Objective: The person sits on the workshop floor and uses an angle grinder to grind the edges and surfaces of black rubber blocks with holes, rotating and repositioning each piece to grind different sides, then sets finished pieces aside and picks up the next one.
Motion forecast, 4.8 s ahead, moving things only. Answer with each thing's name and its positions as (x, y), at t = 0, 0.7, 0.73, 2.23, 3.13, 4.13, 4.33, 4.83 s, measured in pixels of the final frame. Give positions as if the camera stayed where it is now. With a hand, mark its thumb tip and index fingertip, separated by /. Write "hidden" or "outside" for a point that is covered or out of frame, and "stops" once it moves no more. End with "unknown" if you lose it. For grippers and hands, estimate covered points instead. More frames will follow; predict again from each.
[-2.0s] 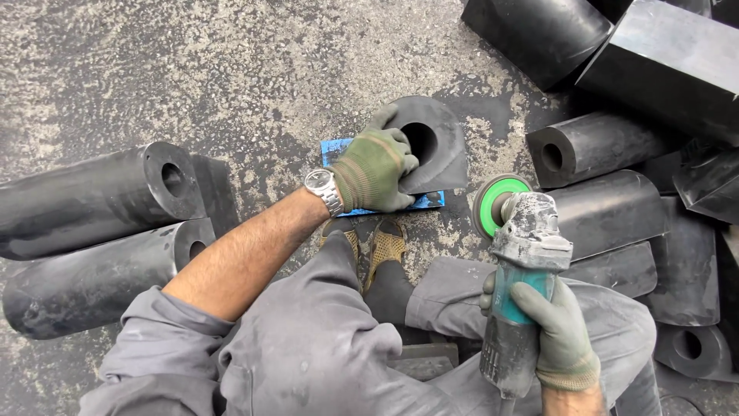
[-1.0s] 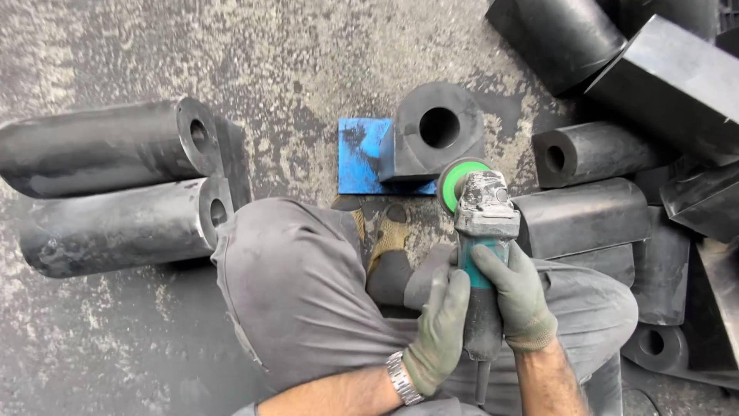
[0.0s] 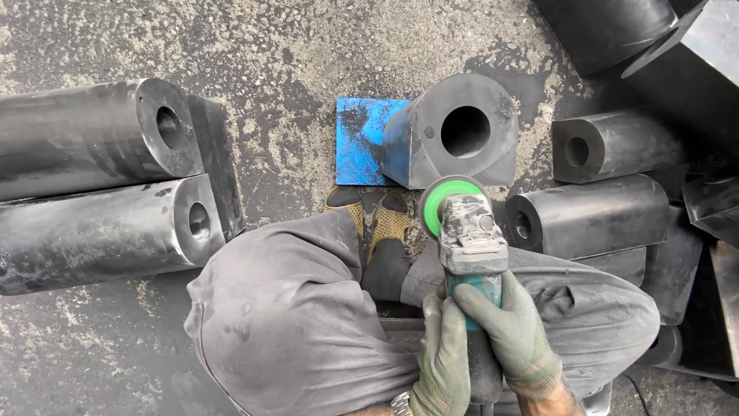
angle grinder with green disc: (473, 272) (491, 270) (489, 268) (452, 251) (529, 281) (515, 272) stops
right hand: (466, 289)/(464, 270) (481, 287)/(476, 269) (480, 287)/(475, 269) (446, 268)/(446, 250) (522, 291)/(504, 276) (514, 276)/(498, 264) stops

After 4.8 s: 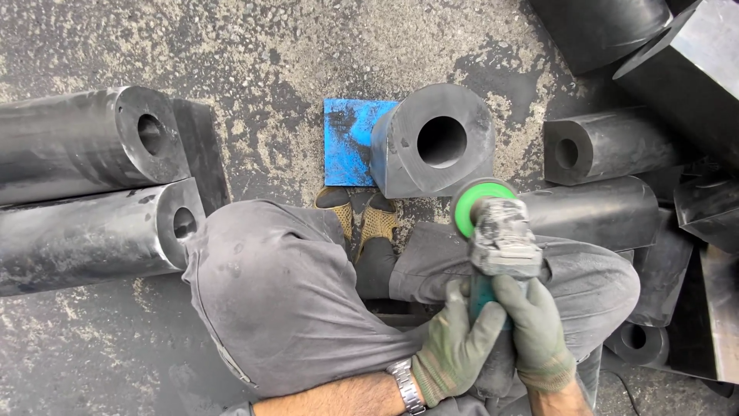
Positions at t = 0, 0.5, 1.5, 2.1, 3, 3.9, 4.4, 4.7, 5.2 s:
angle grinder with green disc: (501, 272) (471, 267) (506, 255) (509, 272) (502, 271) (490, 267) (500, 278) (497, 253) (491, 248)
left hand: (493, 307)/(469, 285) (469, 302)/(449, 277) (500, 288)/(477, 273) (505, 299)/(480, 277) (495, 302)/(472, 282) (494, 302)/(471, 287) (497, 314)/(471, 287) (496, 293)/(471, 272) (489, 290)/(469, 275)
right hand: (498, 279)/(483, 265) (471, 275)/(461, 255) (511, 257)/(484, 258) (515, 272)/(495, 265) (500, 273)/(483, 265) (497, 269)/(482, 255) (503, 279)/(483, 270) (502, 264)/(484, 257) (495, 259)/(476, 257)

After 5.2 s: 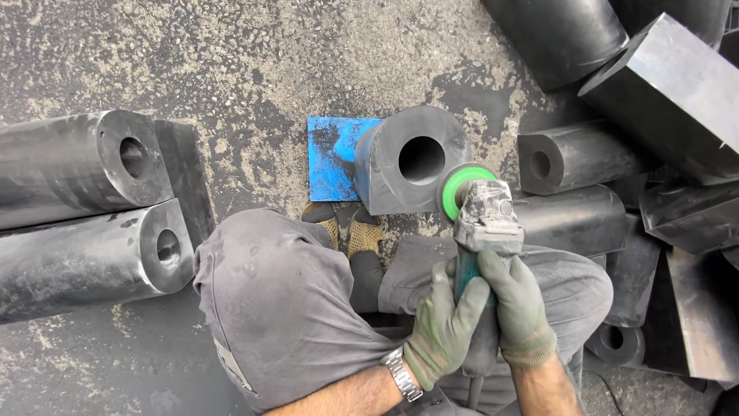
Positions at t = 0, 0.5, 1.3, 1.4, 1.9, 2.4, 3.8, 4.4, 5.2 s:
angle grinder with green disc: (485, 250) (491, 240) (475, 270) (489, 271) (492, 265) (489, 266) (491, 272) (488, 281) (528, 305)
left hand: (484, 291)/(463, 276) (487, 282)/(465, 268) (476, 306)/(453, 277) (480, 302)/(456, 278) (482, 299)/(457, 278) (481, 300)/(460, 282) (476, 302)/(456, 281) (479, 313)/(453, 290) (490, 278)/(467, 238)
right hand: (489, 260)/(470, 258) (494, 252)/(473, 251) (477, 279)/(466, 263) (486, 277)/(472, 264) (491, 270)/(474, 262) (488, 272)/(471, 262) (489, 278)/(475, 269) (485, 286)/(470, 275) (551, 305)/(516, 285)

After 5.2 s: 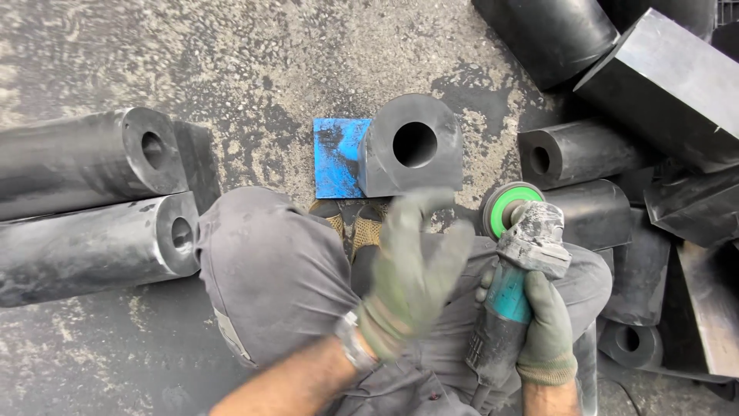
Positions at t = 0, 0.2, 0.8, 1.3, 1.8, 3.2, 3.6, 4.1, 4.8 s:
angle grinder with green disc: (518, 275) (517, 279) (457, 283) (416, 290) (439, 276) (456, 282) (423, 297) (424, 289) (489, 267)
black rubber block with hole: (411, 148) (411, 148) (395, 166) (405, 165) (408, 169) (406, 170) (403, 169) stops
left hand: (469, 227)/(448, 196) (444, 141)/(407, 99) (389, 146)/(421, 110) (403, 101)/(384, 114) (398, 96)/(388, 109) (395, 99)/(389, 105) (396, 100)/(389, 107) (394, 97)/(389, 109) (381, 148)/(319, 117)
right hand: (539, 272)/(507, 259) (534, 278)/(497, 271) (455, 286)/(439, 280) (409, 303)/(404, 288) (432, 283)/(424, 271) (441, 293)/(431, 280) (422, 309)/(415, 287) (425, 299)/(419, 279) (490, 269)/(469, 261)

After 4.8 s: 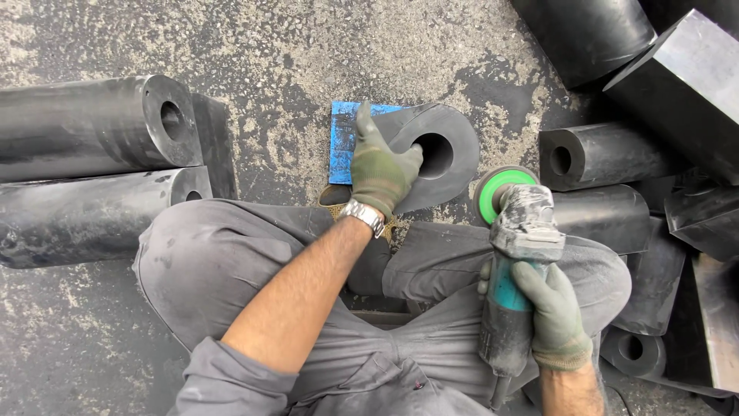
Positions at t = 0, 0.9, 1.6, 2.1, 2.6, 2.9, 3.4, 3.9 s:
angle grinder with green disc: (520, 263) (481, 266) (475, 266) (478, 280) (478, 278) (480, 284) (467, 274) (474, 260)
left hand: (418, 134)/(357, 97) (439, 95)/(437, 70) (437, 92)/(438, 76) (440, 92)/(436, 84) (438, 90)/(437, 81) (439, 92)/(434, 80) (440, 90)/(439, 81) (440, 94)/(441, 84)
right hand: (522, 265)/(498, 256) (468, 274)/(457, 264) (466, 272)/(456, 261) (464, 286)/(455, 272) (467, 288)/(458, 273) (467, 291)/(457, 275) (455, 285)/(447, 269) (465, 267)/(455, 257)

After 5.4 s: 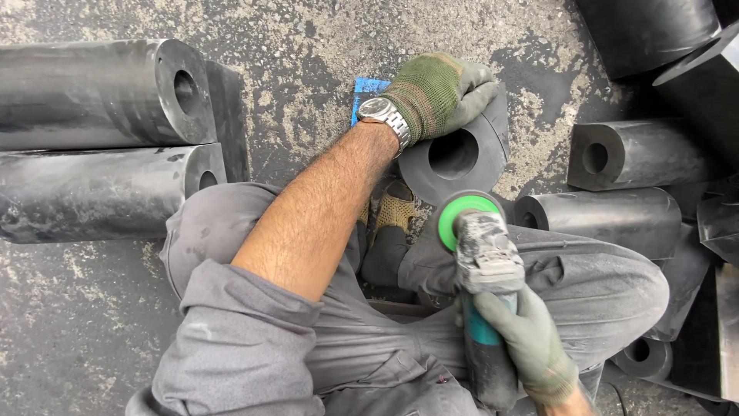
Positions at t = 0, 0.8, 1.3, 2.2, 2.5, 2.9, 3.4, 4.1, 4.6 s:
angle grinder with green disc: (488, 289) (495, 274) (489, 274) (498, 282) (531, 267) (506, 269) (478, 272) (513, 268) (511, 235)
right hand: (477, 294)/(468, 279) (492, 278)/(481, 264) (492, 275)/(478, 261) (502, 283)/(484, 269) (524, 271)/(501, 263) (498, 273)/(482, 261) (475, 279)/(463, 261) (502, 276)/(485, 269) (500, 244)/(483, 241)

